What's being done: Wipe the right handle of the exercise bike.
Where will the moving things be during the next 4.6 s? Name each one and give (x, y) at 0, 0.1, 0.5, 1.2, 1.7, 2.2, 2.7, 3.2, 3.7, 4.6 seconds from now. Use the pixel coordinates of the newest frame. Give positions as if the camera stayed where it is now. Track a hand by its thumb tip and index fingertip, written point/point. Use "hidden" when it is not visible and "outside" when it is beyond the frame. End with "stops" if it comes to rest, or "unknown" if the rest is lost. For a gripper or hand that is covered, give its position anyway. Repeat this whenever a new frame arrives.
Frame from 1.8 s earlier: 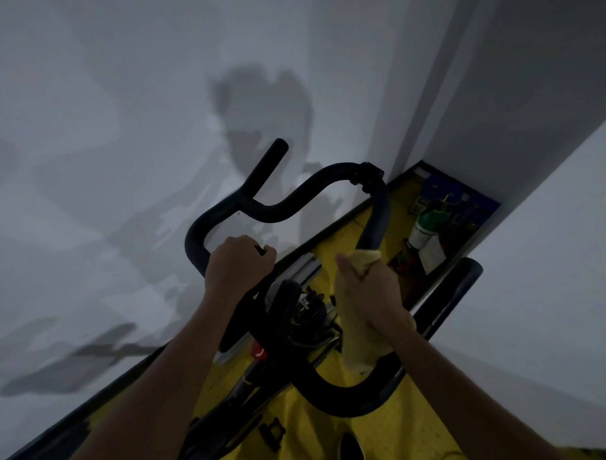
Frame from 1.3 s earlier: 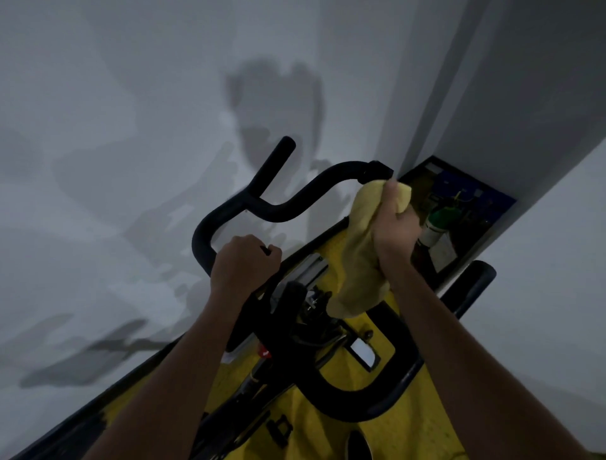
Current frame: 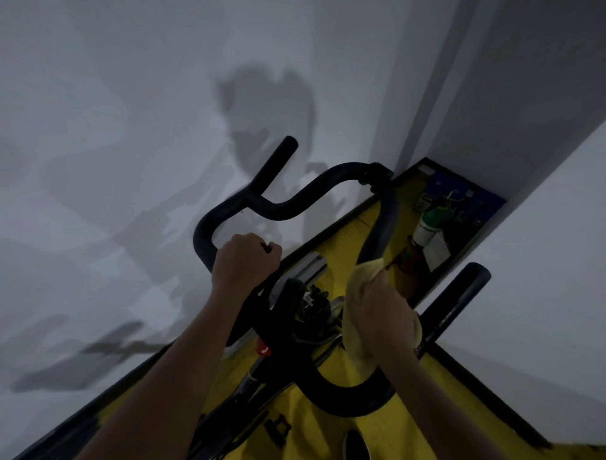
yellow cleaning cloth: (356, 313) (356, 309) (353, 263) (347, 286) (354, 320) (352, 313) (357, 252) (363, 318) (353, 271) (348, 266)
right hand: (356, 282)/(370, 287) (348, 282)/(366, 277) (366, 190)/(374, 200) (356, 224)/(364, 237) (350, 278)/(367, 298) (340, 257)/(353, 275) (364, 196)/(373, 214) (343, 282)/(360, 291) (358, 209)/(368, 221) (363, 200)/(380, 210)

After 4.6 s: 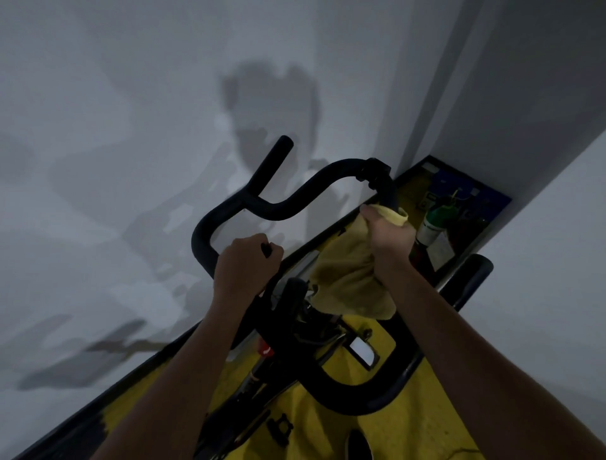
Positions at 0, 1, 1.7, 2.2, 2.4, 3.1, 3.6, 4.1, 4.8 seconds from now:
yellow cleaning cloth: (352, 267) (350, 279) (373, 292) (389, 288) (418, 299) (392, 323) (368, 370) (408, 311) (425, 299)
left hand: (273, 245)/(262, 262) (272, 245)/(262, 260) (346, 235)/(332, 240) (371, 218)/(352, 216) (375, 212)/(360, 223) (401, 233)/(384, 234) (396, 238)/(388, 237) (394, 231)/(381, 230) (392, 223)/(382, 231)
right hand: (367, 200)/(385, 210) (361, 217)/(373, 230) (393, 246)/(417, 264) (430, 249)/(453, 257) (470, 255)/(504, 267) (424, 302)/(444, 320) (400, 356)/(397, 365) (445, 271)/(457, 281) (479, 260)/(460, 267)

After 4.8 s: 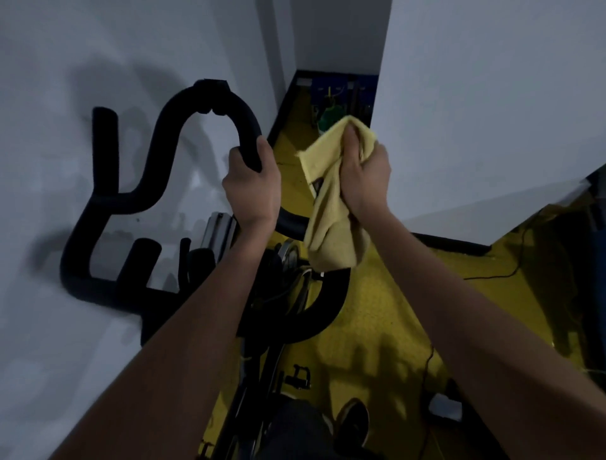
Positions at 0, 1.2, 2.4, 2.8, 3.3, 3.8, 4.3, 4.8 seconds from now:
yellow cleaning cloth: (331, 194) (330, 253) (329, 229) (330, 228) (326, 241) (330, 256) (317, 254) (324, 232)
right hand: (352, 128)/(346, 147) (340, 199)/(336, 213) (329, 152)/(347, 148) (339, 163)/(335, 186) (326, 171)/(341, 169) (334, 202)/(329, 221) (334, 190)/(339, 193) (338, 176)/(334, 199)

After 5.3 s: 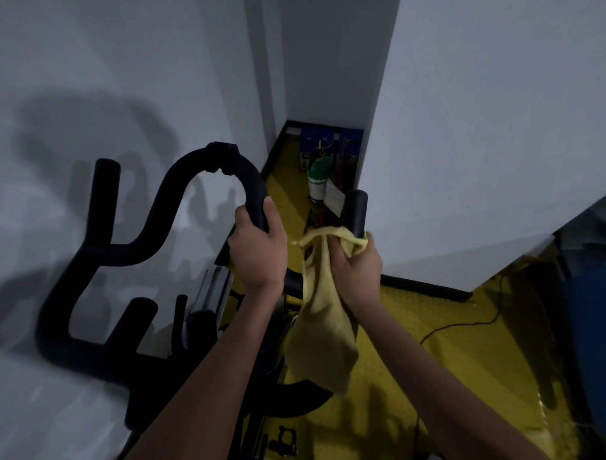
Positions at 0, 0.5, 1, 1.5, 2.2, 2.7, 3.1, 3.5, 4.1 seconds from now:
yellow cleaning cloth: (322, 308) (334, 275) (323, 335) (329, 268) (323, 304) (325, 294) (323, 330) (310, 352) (289, 380)
left hand: (264, 200)/(259, 212) (268, 200)/(261, 209) (265, 199)/(257, 209) (267, 199)/(262, 215) (266, 201)/(261, 215) (271, 201)/(260, 214) (259, 254)/(244, 266) (220, 300)/(218, 302) (201, 327)/(195, 339)
right hand: (332, 238)/(340, 238) (347, 208)/(348, 216) (340, 281)/(329, 307) (343, 198)/(347, 201) (336, 235)/(347, 230) (342, 241)/(355, 242) (336, 287)/(354, 270) (313, 351)/(347, 308) (251, 402)/(261, 391)

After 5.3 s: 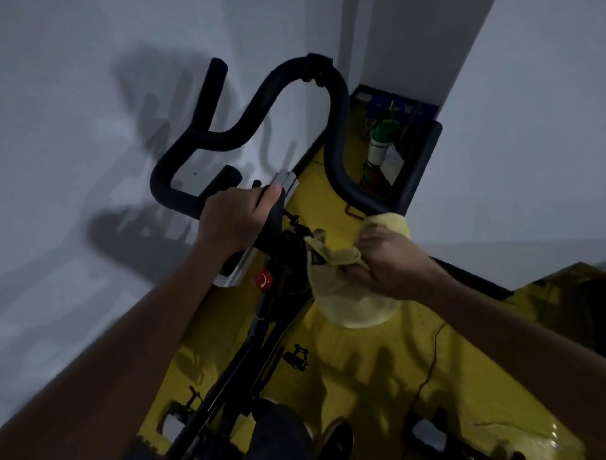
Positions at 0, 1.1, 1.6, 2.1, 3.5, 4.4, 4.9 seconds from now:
yellow cleaning cloth: (348, 280) (288, 276) (329, 274) (308, 272) (305, 274) (336, 266) (296, 275)
left hand: (265, 199)/(270, 205) (275, 185)/(261, 210) (273, 184)/(261, 211) (275, 185)/(261, 215) stops
right hand: (343, 255)/(357, 266) (291, 223)/(292, 246) (320, 245)/(339, 263) (306, 250)/(316, 264) (304, 246)/(312, 251) (288, 253)/(293, 248) (290, 228)/(294, 228)

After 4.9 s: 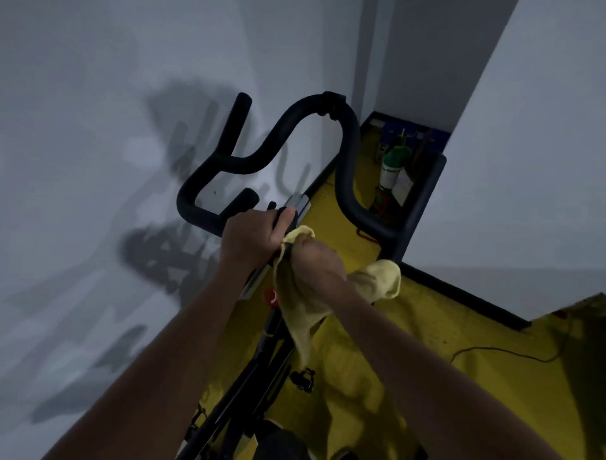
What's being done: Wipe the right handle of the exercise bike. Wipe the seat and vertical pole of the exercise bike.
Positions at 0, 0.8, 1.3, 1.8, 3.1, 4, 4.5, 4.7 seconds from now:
yellow cleaning cloth: (305, 292) (301, 285) (292, 285) (355, 288) (307, 283) (217, 262) outside outside
left hand: (289, 208)/(272, 237) (287, 208)/(274, 232) (288, 207)/(276, 224) (286, 203)/(274, 233) (286, 206)/(268, 232) (110, 254)/(109, 276) outside outside
right hand: (301, 248)/(305, 248) (305, 251)/(311, 259) (295, 235)/(298, 257) (341, 256)/(363, 272) (309, 243)/(310, 267) (160, 178)/(175, 197) outside outside

